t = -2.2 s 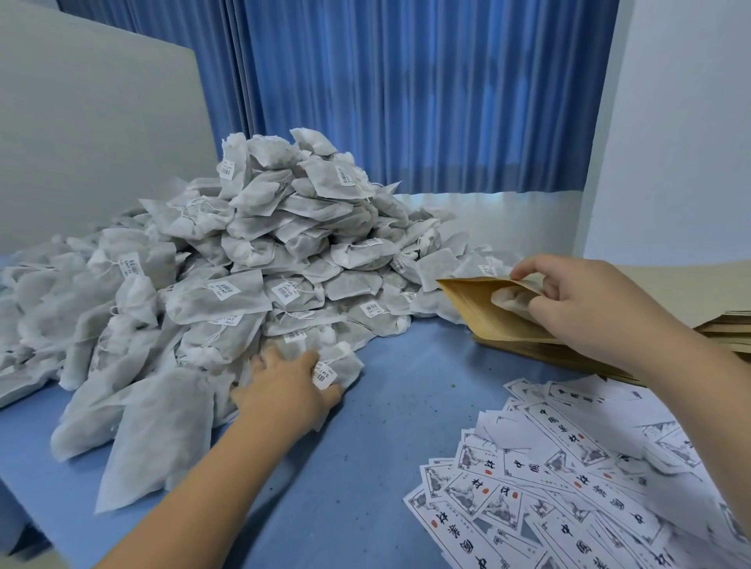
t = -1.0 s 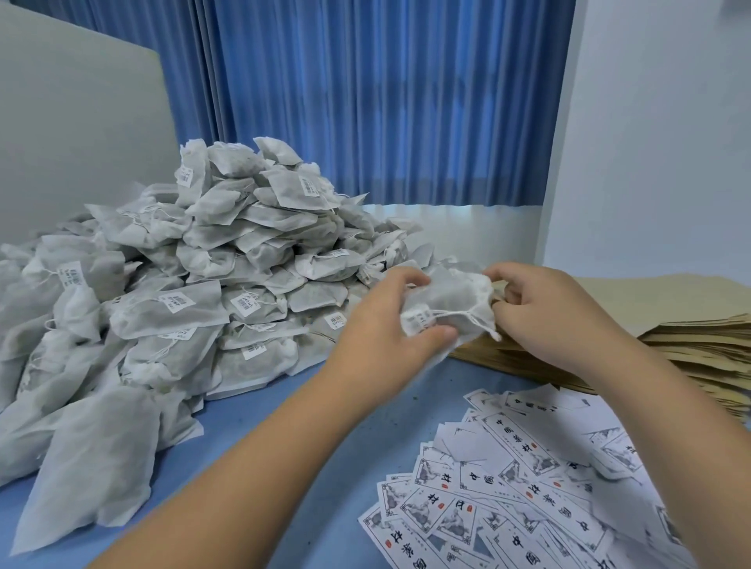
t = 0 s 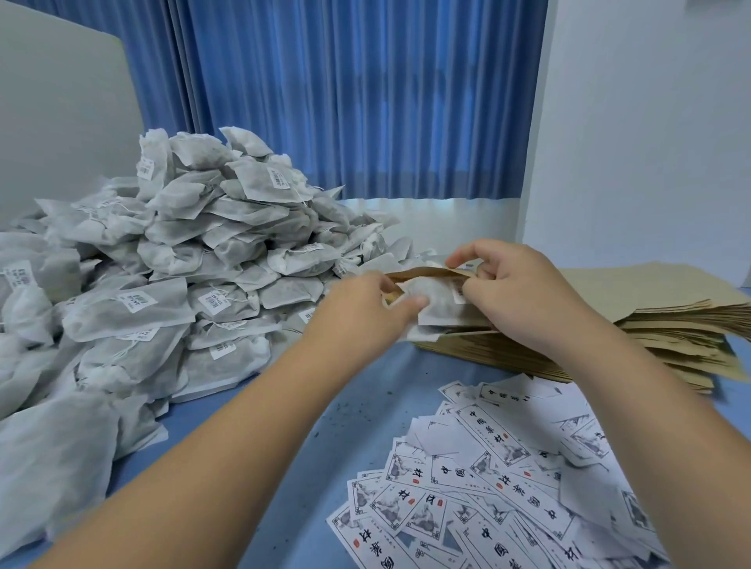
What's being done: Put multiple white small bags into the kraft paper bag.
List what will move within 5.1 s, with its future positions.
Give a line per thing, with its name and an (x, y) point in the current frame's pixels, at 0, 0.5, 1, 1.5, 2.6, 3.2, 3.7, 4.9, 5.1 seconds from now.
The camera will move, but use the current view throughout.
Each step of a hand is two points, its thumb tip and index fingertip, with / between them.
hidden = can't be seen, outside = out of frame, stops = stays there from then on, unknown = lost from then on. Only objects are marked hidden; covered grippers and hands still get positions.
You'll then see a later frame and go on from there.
kraft paper bag with window: (452, 303) (441, 300) (440, 309) (430, 312) (436, 313) (436, 305) (453, 313) (463, 308) (462, 306)
small white sachet: (432, 307) (453, 308) (452, 304) (448, 317) (453, 316) hidden hidden hidden hidden
small white sachet: (232, 331) (232, 331) (232, 331) (236, 330) (372, 375) (422, 325) hidden (466, 312) (467, 310)
left hand: (424, 298)/(398, 294) (463, 321)/(460, 327) (447, 310)/(459, 302) (252, 330)/(239, 328) (369, 382)/(369, 366) (394, 328)/(421, 313) (457, 324)/(451, 323) (482, 433)/(478, 426) (477, 405)/(460, 419)
right hand: (470, 282)/(443, 268) (472, 275)/(437, 253) (463, 288)/(444, 265) (458, 297)/(435, 279) (458, 297)/(440, 277) (464, 293)/(437, 276) (467, 290)/(434, 272) (491, 284)/(474, 264) (497, 284)/(478, 264)

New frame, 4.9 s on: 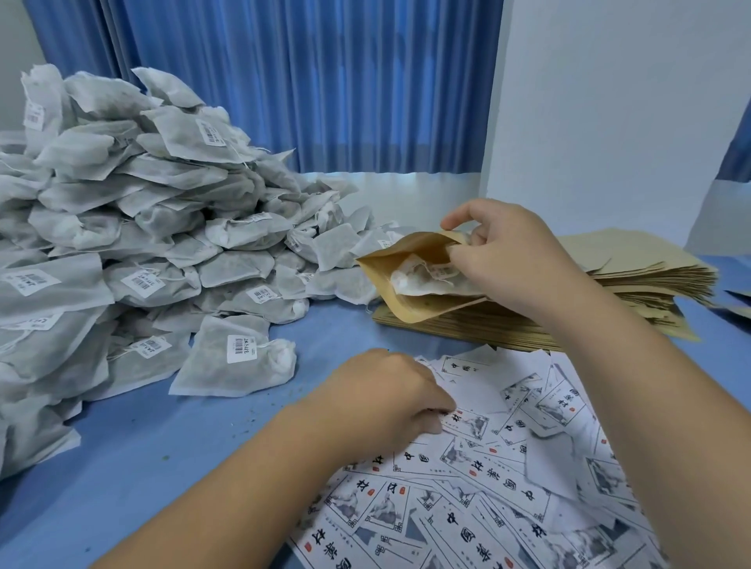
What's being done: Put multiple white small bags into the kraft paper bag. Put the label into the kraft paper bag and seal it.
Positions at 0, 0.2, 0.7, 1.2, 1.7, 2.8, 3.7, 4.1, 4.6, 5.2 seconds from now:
kraft paper bag with window: (425, 277) (424, 275) (419, 275) (399, 283) (416, 296) (483, 392) (470, 446) (464, 448) (454, 431) (463, 429)
small white sachet: (428, 279) (427, 276) (405, 275) (376, 283) (386, 293) hidden hidden hidden hidden hidden
printed paper label: (460, 397) (459, 387) (387, 297) (423, 301) (422, 309) hidden hidden hidden hidden hidden
left hand: (446, 410)/(442, 402) (441, 380)/(423, 396) (377, 301)/(375, 306) (416, 316)/(424, 297) (402, 316)/(360, 217) (411, 482)/(418, 418) (374, 461)/(414, 402) (393, 560)/(456, 480) outside/(446, 563) (390, 521)/(399, 503)
right hand: (455, 249)/(436, 227) (462, 249)/(441, 227) (453, 250)/(424, 228) (428, 263)/(393, 242) (459, 266)/(401, 230) (597, 480)/(528, 428) (575, 512)/(502, 464) outside/(490, 529) outside/(476, 550) (594, 560)/(576, 567)

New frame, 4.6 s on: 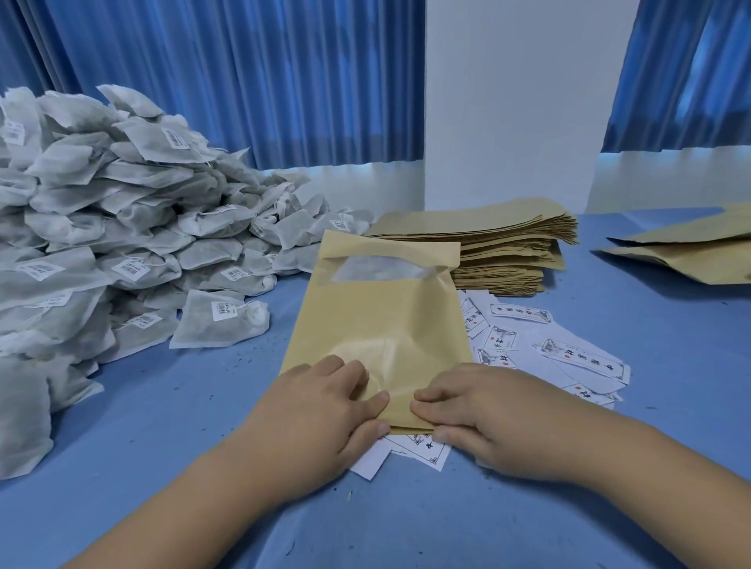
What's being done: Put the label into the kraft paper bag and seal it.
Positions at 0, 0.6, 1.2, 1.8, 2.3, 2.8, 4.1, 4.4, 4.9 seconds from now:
kraft paper bag with window: (378, 328) (381, 323) (391, 324) (383, 326) (385, 323) (392, 321) (425, 322) stops
left hand: (386, 419)/(381, 413) (342, 393)/(346, 378) (334, 399)/(333, 390) (357, 387)/(361, 382) (387, 368)/(387, 368) (321, 352)/(327, 354) (333, 376)/(347, 367) (335, 375)/(341, 380) (346, 379)/(347, 384)
right hand: (424, 425)/(399, 402) (446, 369)/(446, 385) (442, 382)/(443, 379) (449, 363)/(448, 370) (456, 364)/(448, 367) (469, 338)/(470, 348) (468, 382)/(455, 381) (445, 378)/(449, 382) (451, 384)/(442, 388)

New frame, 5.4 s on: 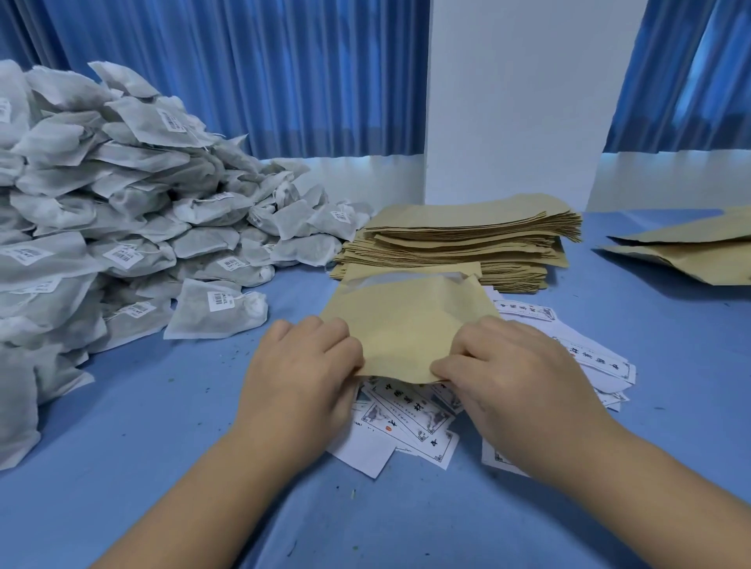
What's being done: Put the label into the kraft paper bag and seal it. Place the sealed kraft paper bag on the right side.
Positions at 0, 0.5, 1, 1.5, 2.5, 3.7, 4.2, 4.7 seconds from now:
kraft paper bag with window: (407, 321) (402, 319) (407, 312) (474, 285) hidden (611, 173) stops
kraft paper bag: (469, 212) (469, 212) (469, 212) (469, 212) (469, 212) (469, 212) (469, 212) (451, 205)
left hand: (347, 367)/(343, 372) (363, 366)/(363, 376) (355, 355)/(341, 370) (378, 352)/(372, 345) outside (643, 262)/(652, 261) (334, 268)/(346, 265) (332, 284)/(343, 279)
right hand: (478, 384)/(461, 382) (459, 372)/(450, 379) (470, 306)/(459, 328) (498, 363)/(477, 309) outside (725, 269)/(719, 269) (429, 273)/(423, 264) (414, 244)/(414, 204)

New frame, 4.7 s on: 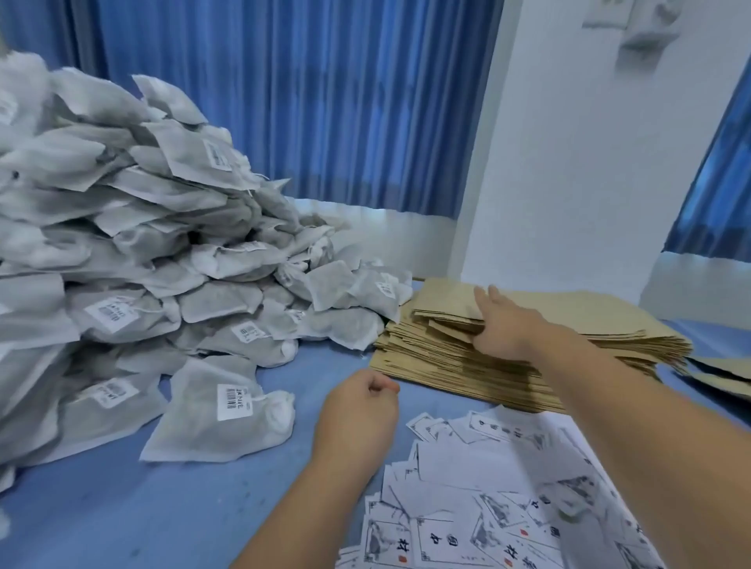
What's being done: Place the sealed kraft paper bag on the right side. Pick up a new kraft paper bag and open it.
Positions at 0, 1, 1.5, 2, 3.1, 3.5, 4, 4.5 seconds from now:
kraft paper bag: (546, 310) (513, 370) (514, 375) (481, 334) (482, 390) (545, 396) (565, 394) (572, 409)
left hand: (382, 389)/(399, 386) (376, 358)/(389, 360) (418, 407)/(422, 397) (478, 417)/(471, 373) (409, 369)/(423, 369) (427, 355)/(464, 369) (462, 362)/(488, 372) (460, 387)/(477, 394)
right hand: (477, 341)/(477, 290) (597, 427)/(565, 401) (621, 394)/(626, 376) (532, 418)/(522, 386) (606, 396)/(592, 379) (437, 361)/(444, 381) (453, 345)/(477, 377) (439, 378)/(483, 388)

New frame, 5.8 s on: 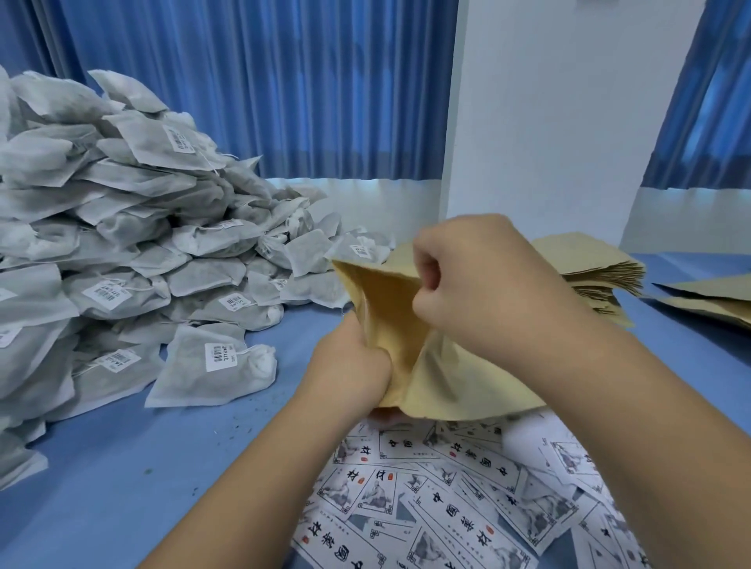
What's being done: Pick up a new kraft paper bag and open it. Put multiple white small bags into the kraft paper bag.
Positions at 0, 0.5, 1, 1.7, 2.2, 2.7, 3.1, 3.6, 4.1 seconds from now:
small white sachet: (209, 368) (209, 368) (209, 368) (222, 351) (276, 375) (324, 332) (376, 372) (371, 349) (405, 358)
kraft paper bag: (481, 346) (500, 325) (499, 344) (506, 337) (512, 337) (512, 330) (517, 333) (494, 341) (509, 320)
left hand: (365, 351)/(382, 328) (383, 354)/(397, 334) (356, 325)/(352, 308) (250, 338)/(214, 344) (321, 366)/(269, 365) (330, 336)/(322, 281) (377, 369)/(397, 347) (389, 322)/(342, 312) (403, 379)/(412, 296)
right hand: (437, 282)/(431, 288) (435, 287)/(403, 265) (414, 317)/(377, 301) (412, 318)/(377, 303) (423, 313)/(388, 302) (430, 310)/(396, 302) (429, 304)/(397, 300) (403, 313)/(366, 297) (423, 297)/(396, 294)

